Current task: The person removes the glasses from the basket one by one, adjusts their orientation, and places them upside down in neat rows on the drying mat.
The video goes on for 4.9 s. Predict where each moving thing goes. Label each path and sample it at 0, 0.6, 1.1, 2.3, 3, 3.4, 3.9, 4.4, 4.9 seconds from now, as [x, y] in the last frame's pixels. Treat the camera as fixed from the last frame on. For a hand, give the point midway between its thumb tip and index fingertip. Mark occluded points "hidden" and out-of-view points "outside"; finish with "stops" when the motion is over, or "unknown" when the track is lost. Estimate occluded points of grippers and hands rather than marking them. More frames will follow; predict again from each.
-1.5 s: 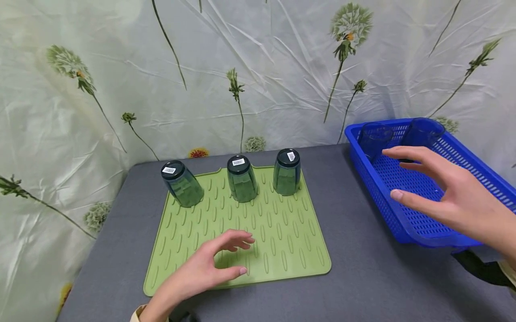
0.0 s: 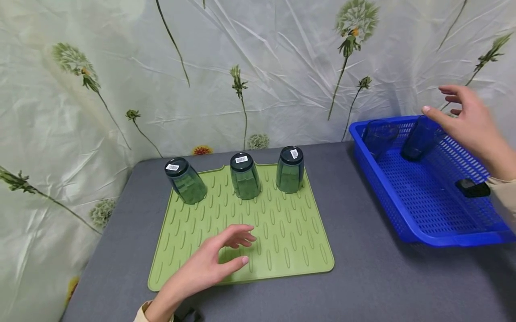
dark translucent drinking glass: [422, 139] [422, 139] [422, 139] [421, 142] [422, 139] [435, 127] [451, 121] [457, 115] [451, 114]
left hand: [250, 246] [249, 248] [249, 247] [248, 247] [243, 245] [242, 244] stops
right hand: [435, 96] [433, 100] [430, 112] [422, 129] [429, 122] [444, 112] [462, 104] [474, 99] [474, 102]

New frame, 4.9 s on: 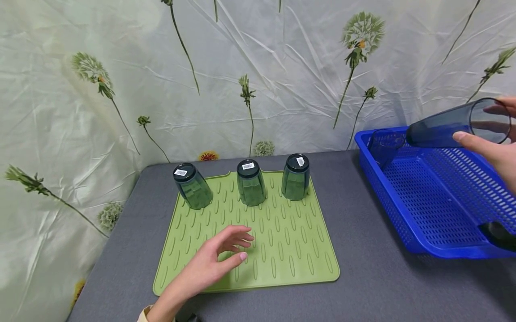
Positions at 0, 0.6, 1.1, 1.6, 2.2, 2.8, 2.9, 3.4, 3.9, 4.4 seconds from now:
dark translucent drinking glass: [456, 126] [438, 141] [416, 156] [390, 170] [371, 180] [339, 195] [333, 199] [312, 215] [298, 228] [288, 245]
left hand: [246, 245] [246, 243] [243, 239] [239, 234] [235, 230] [244, 234] [245, 235] [249, 237] [253, 242] [263, 255]
right hand: [480, 113] [466, 130] [444, 150] [418, 166] [397, 176] [362, 189] [356, 194] [337, 207] [322, 222] [309, 239]

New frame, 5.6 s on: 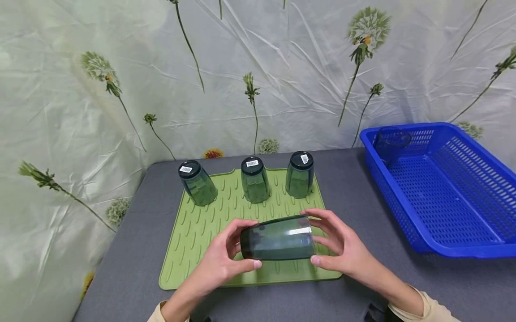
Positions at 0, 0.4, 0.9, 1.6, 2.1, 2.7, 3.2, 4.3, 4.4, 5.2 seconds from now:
dark translucent drinking glass: [277, 239] [264, 227] [253, 221] [237, 216] [221, 216] [209, 220] [197, 219] [183, 225] [183, 225] [182, 229]
left hand: [257, 245] [243, 235] [232, 225] [216, 213] [202, 207] [200, 214] [188, 209] [177, 213] [177, 214] [176, 218]
right hand: [308, 236] [317, 225] [318, 222] [317, 221] [317, 220] [316, 220] [318, 218] [322, 212] stops

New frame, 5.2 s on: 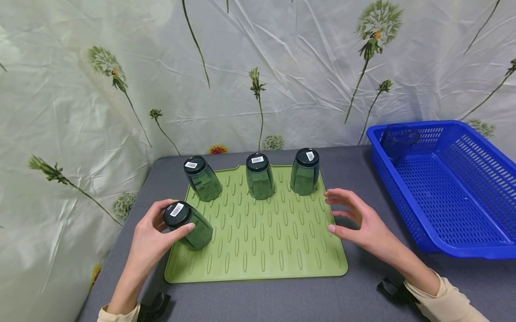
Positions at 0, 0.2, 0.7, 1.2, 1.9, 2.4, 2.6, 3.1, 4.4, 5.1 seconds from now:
left hand: [182, 214] [181, 213] [182, 209] [192, 203] [246, 215] [265, 232] [268, 239] [267, 240] [270, 242] [271, 247]
right hand: [328, 210] [327, 210] [327, 211] [327, 210] [328, 211] [332, 214] [341, 214] [380, 202] [412, 126] [399, 137]

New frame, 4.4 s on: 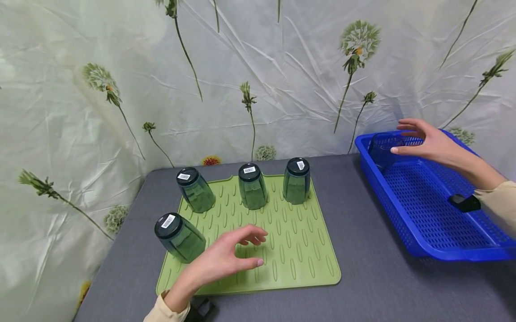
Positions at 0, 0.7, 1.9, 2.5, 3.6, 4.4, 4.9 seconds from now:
dark translucent drinking glass: [385, 153] [385, 152] [394, 152] [408, 146] hidden [387, 157] [370, 168]
left hand: [263, 251] [264, 255] [257, 244] [253, 238] [251, 237] [250, 233] [247, 226]
right hand: [396, 134] [385, 144] [401, 138] [422, 133] unknown

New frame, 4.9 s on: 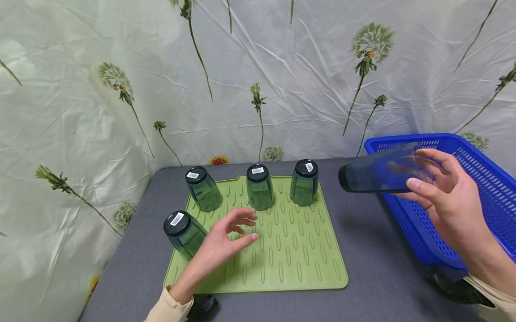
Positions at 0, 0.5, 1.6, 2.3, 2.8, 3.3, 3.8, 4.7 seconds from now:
dark translucent drinking glass: [385, 171] [367, 184] [329, 204] [309, 224] [301, 233] [297, 232] [292, 228] [282, 225]
left hand: [255, 226] [255, 222] [261, 224] [274, 236] [280, 244] [277, 241] [269, 235] [260, 226]
right hand: [414, 167] [395, 181] [353, 200] [332, 220] [322, 228] [319, 228] [318, 226] [334, 212]

